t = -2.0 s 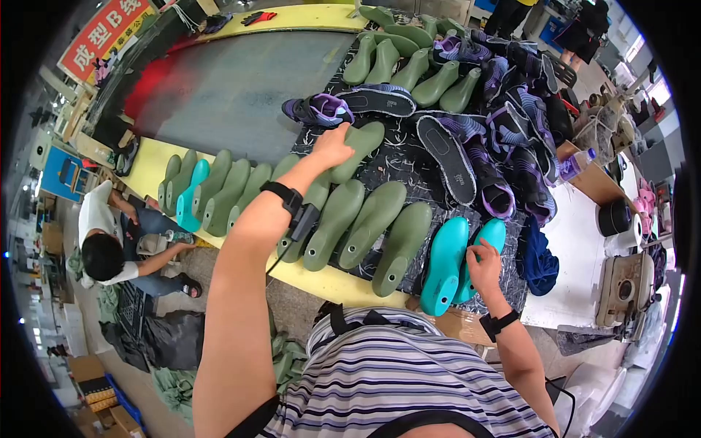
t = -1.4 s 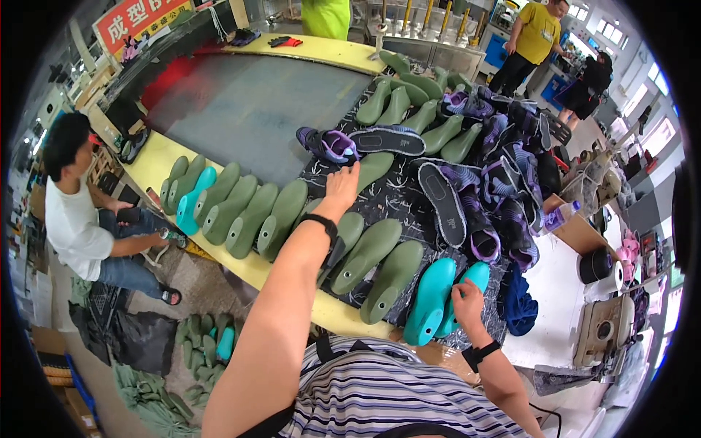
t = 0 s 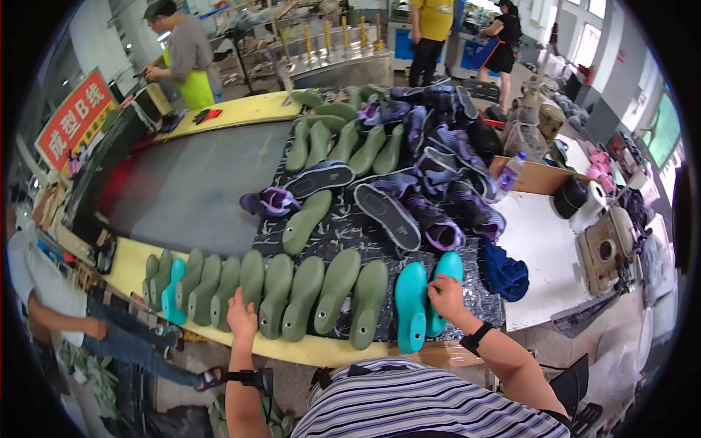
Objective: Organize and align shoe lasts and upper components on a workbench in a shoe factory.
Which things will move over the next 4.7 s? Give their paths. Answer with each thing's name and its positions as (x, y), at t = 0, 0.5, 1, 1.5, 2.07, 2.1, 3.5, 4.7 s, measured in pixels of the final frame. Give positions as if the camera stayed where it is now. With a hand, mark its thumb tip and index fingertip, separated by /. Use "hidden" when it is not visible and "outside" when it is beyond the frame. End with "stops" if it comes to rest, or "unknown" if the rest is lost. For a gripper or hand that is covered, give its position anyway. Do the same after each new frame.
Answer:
left hand: (248, 305)/(237, 287) (249, 309)/(236, 294) (250, 309)/(237, 293) (252, 308)/(239, 292) (251, 309)/(238, 293) (251, 309)/(238, 293) (242, 305)/(231, 289) (268, 303)/(252, 297)

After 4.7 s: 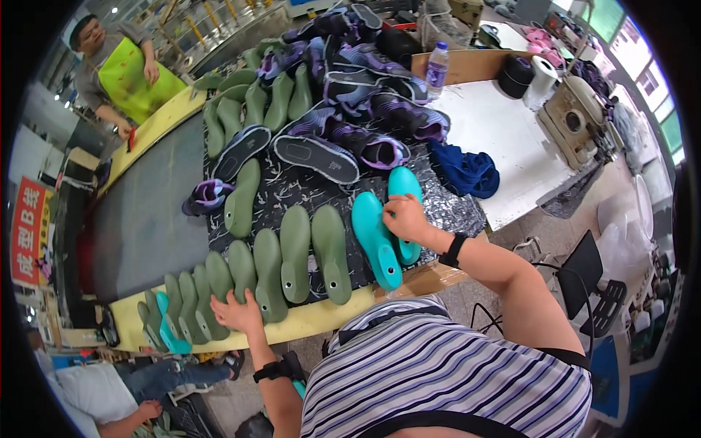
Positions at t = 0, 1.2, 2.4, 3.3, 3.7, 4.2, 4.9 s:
teal shoe last: (404, 204) (411, 210) (425, 166) (289, 86) stops
teal shoe last: (376, 240) (376, 240) (376, 240) (376, 240) (376, 240) (363, 249) (359, 250)
left hand: (245, 293)/(229, 293) (248, 289)/(229, 287) (339, 272)/(334, 253) (337, 276)/(332, 257) (334, 273)/(329, 256) stops
right hand: (386, 214)/(388, 217) (400, 175)/(413, 156) (453, 132)/(454, 129) (304, 169)/(300, 145) (386, 241)/(388, 221) (345, 251)/(346, 235) (349, 264)/(347, 257)

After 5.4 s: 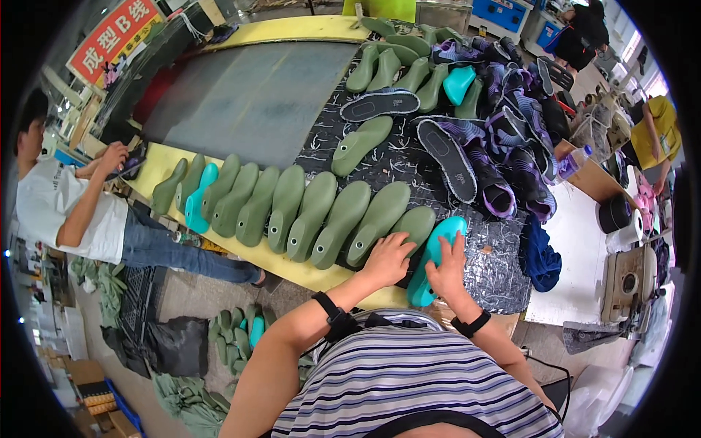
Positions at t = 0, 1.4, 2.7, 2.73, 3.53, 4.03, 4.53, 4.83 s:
right hand: (433, 260)/(440, 240) (435, 257)/(434, 254) (419, 249)/(419, 245) stops

